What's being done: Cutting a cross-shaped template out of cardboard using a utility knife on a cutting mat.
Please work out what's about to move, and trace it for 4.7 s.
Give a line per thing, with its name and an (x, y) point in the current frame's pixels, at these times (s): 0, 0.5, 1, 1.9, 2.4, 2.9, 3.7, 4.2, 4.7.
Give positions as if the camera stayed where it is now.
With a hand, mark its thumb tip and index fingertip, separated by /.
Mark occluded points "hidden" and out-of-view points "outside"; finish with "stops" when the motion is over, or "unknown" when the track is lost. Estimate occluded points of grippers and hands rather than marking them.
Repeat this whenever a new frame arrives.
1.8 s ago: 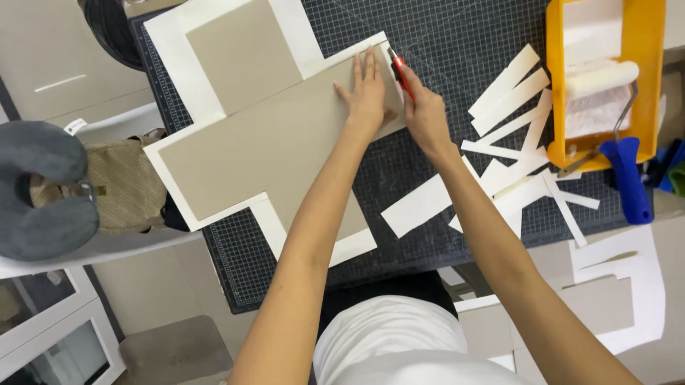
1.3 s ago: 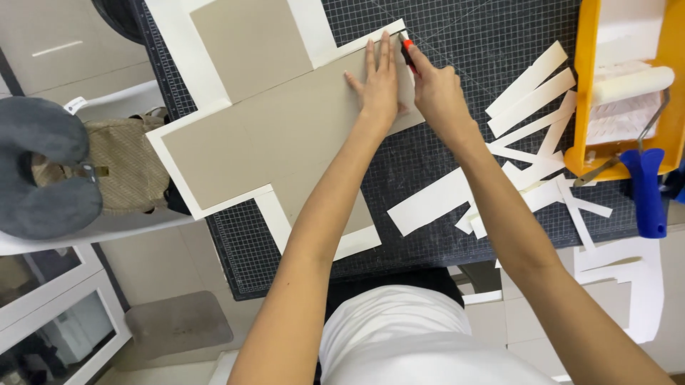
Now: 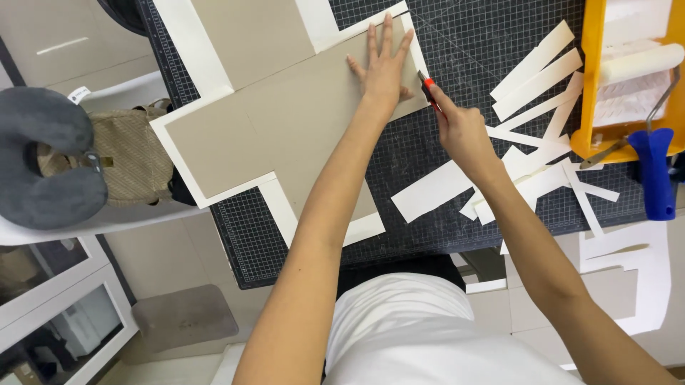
cross-shaped cardboard template: (296, 113) (296, 113) (297, 113) (286, 133) (295, 140) (296, 153) stops
red utility knife: (429, 91) (450, 137) (503, 75) (398, 212) (349, 206) (312, 185) (340, 214) (382, 269) (305, 188)
narrow white paper strip: (415, 51) (415, 51) (495, 46) hidden hidden hidden hidden hidden hidden
L-shaped white paper offcut: (279, 207) (279, 207) (279, 207) (262, 210) (327, 243) (298, 229) stops
wide white paper strip: (363, 228) (363, 228) (363, 228) (336, 249) (394, 207) (385, 209) stops
narrow white paper strip: (179, 164) (179, 164) (179, 164) (168, 176) (204, 195) stops
left hand: (409, 97)/(411, 29) (409, 97)/(410, 30) (368, 147)/(356, 104) (300, 225)/(276, 203) (322, 194)/(320, 170) (303, 164)/(282, 129) (298, 168)/(285, 136) (298, 168)/(285, 136) (300, 168)/(281, 131)
right hand: (439, 114)/(430, 85) (456, 152)/(446, 126) (501, 88)/(508, 57) (397, 219)/(401, 197) (349, 218)/(345, 194) (329, 205)/(311, 185) (362, 235)/(339, 214) (387, 277)/(379, 246) (323, 205)/(306, 186)

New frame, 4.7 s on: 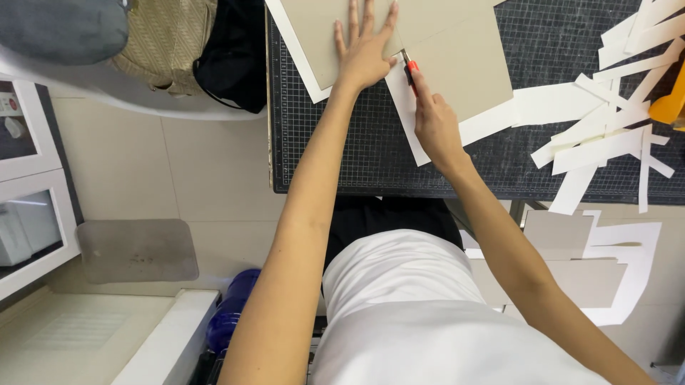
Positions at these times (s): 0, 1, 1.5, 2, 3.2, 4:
cross-shaped cardboard template: (417, 15) (417, 15) outside outside (380, 4) (380, 4)
red utility knife: (411, 73) (439, 148) (490, 135) (483, 130) (453, 75) (455, 127)
L-shaped white paper offcut: (405, 109) (405, 109) (415, 114) (418, 114) (511, 43) (511, 43)
wide white paper strip: (484, 123) (484, 123) (467, 134) (465, 133) outside outside
narrow white paper strip: (293, 49) (293, 49) (285, 22) (282, 15) (414, 148) (414, 148)
left hand: (396, 60)/(395, 4) (393, 55)/(393, 8) (323, 63)/(289, 38) (301, 33)/(278, 32) (436, 120)/(426, 44) (437, 126)/(424, 46)
right hand: (421, 101)/(416, 69) (457, 180)/(439, 144) (490, 148)/(495, 119) (482, 145)/(493, 116) (451, 95)/(457, 62) (462, 157)/(458, 121)

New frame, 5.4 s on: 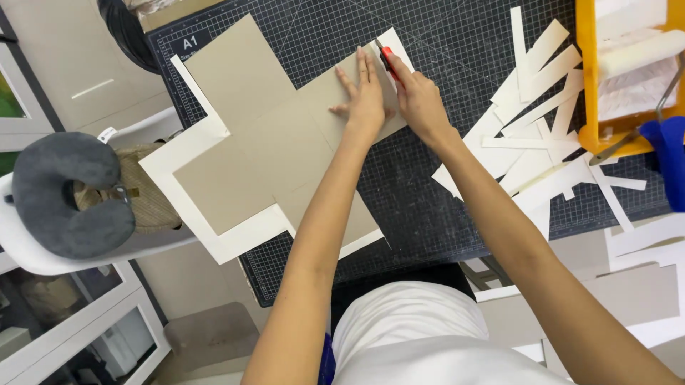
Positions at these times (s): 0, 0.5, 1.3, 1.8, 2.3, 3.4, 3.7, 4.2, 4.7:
cross-shaped cardboard template: (287, 147) (287, 147) (283, 151) (285, 162) (293, 187) stops
red utility knife: (391, 63) (386, 65) (433, 105) (401, 205) (321, 209) (373, 251) (398, 278) (399, 301) (472, 265)
wide white paper strip: (397, 49) (397, 49) (421, 63) hidden hidden hidden hidden hidden hidden
L-shaped white paper offcut: (252, 232) (252, 232) (243, 240) (258, 252) (267, 274) stops
narrow white paper strip: (361, 243) (361, 243) (356, 246) (370, 235) (392, 216) stops
left hand: (391, 113)/(365, 53) (393, 112)/(367, 52) (360, 168)/(336, 142) (333, 224)/(324, 211) (315, 189)/(297, 160) (315, 188)/(298, 161) (314, 187)/(296, 160) (365, 264)/(366, 248) (412, 239)/(404, 198)
right hand: (394, 79)/(387, 51) (401, 84)/(384, 61) (440, 116)/(435, 87) (399, 213)/(396, 188) (338, 222)/(320, 208) (398, 269)/(369, 253) (407, 288)/(390, 263) (400, 306)/(389, 274) (470, 269)/(469, 252)

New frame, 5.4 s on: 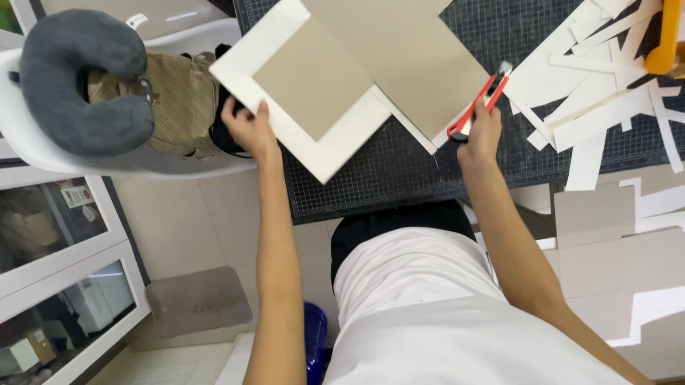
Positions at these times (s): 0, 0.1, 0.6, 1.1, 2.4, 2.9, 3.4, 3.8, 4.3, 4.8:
cross-shaped cardboard template: (375, 26) (368, 33) (343, 42) (343, 42) (343, 42) (362, 22) (357, 9) stops
red utility knife: (481, 103) (478, 108) (487, 27) (415, 68) (461, 153) (556, 88) outside outside outside outside
L-shaped white paper offcut: (353, 134) (362, 155) (525, 139) stops
narrow white paper strip: (449, 132) (459, 136) (470, 68) (480, 4) (480, 4) (480, 4) (480, 4) (480, 4) (480, 4) outside
left hand: (265, 105)/(231, 101) (269, 131)/(237, 130) (377, 189)/(388, 193) (398, 120)/(393, 65) (410, 134)/(395, 66) (423, 65)/(419, 26) (458, 13)/outside (455, 15)/outside (459, 17)/outside (457, 18)/outside
right hand: (481, 97)/(477, 100) (479, 100)/(475, 105) (476, 33)/(478, 23) (418, 96)/(414, 66) (465, 167)/(456, 136) (548, 105)/(550, 74) outside outside (510, 22)/outside outside

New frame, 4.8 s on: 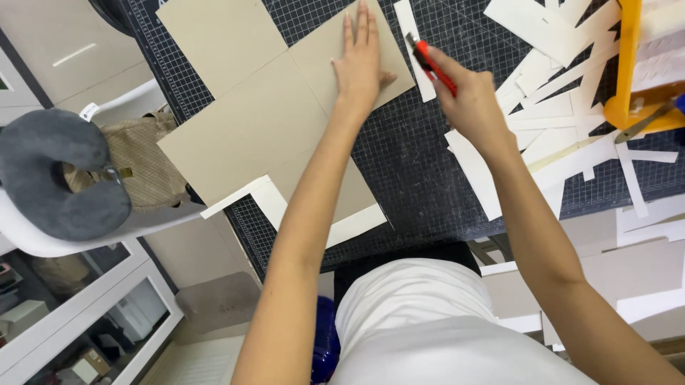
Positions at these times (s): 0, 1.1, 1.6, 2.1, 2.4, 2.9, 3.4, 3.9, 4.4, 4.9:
cross-shaped cardboard template: (278, 112) (265, 139) (273, 174) (284, 174) (292, 178) (279, 179) (280, 189) stops
red utility knife: (432, 66) (470, 124) (473, 196) (473, 196) (473, 196) (473, 196) (398, 129) (277, 108) (272, 145) (285, 179)
left hand: (394, 82)/(369, 13) (287, 62)/(281, 61) (266, 69)/(263, 62) (276, 65)/(273, 63) (282, 80)/(275, 79) (239, 114)/(228, 119) (303, 142)/(293, 78) (301, 136)/(293, 63) (299, 137)/(293, 63) (307, 141)/(294, 63)
right hand: (437, 88)/(428, 53) (446, 134)/(457, 125) (381, 119)/(389, 95) (351, 148)/(357, 156) (349, 146)/(359, 154) (417, 119)/(418, 101) (394, 131)/(397, 122) (310, 109)/(309, 79) (310, 156)/(307, 130) (322, 191)/(313, 165)

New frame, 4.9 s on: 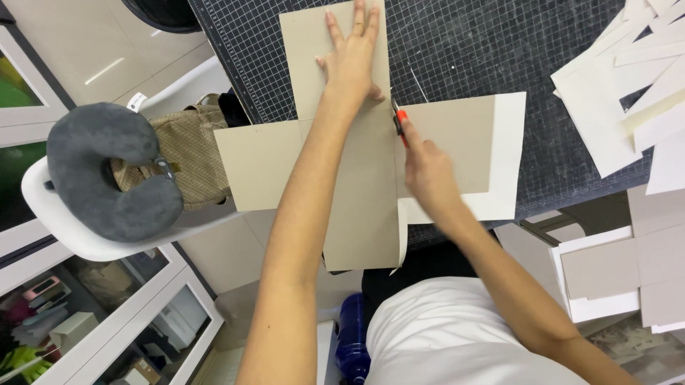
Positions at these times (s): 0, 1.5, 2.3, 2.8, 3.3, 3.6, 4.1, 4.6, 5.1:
cross-shaped cardboard template: (351, 158) (350, 156) (380, 118) (403, 88) (410, 82) stops
red utility knife: (401, 124) (522, 82) (513, 214) (493, 159) (471, 154) (470, 156) (468, 161) (465, 162) (463, 171)
left hand: (385, 100)/(374, 5) (301, 165)/(272, 186) unknown
right hand: (414, 152)/(407, 120) (499, 93)/(504, 83) (501, 209)/(494, 199) (505, 133)/(479, 121) (504, 112)/(470, 115) (502, 112)/(469, 118) (499, 108)/(461, 117) (498, 104)/(462, 116) (502, 111)/(462, 122)

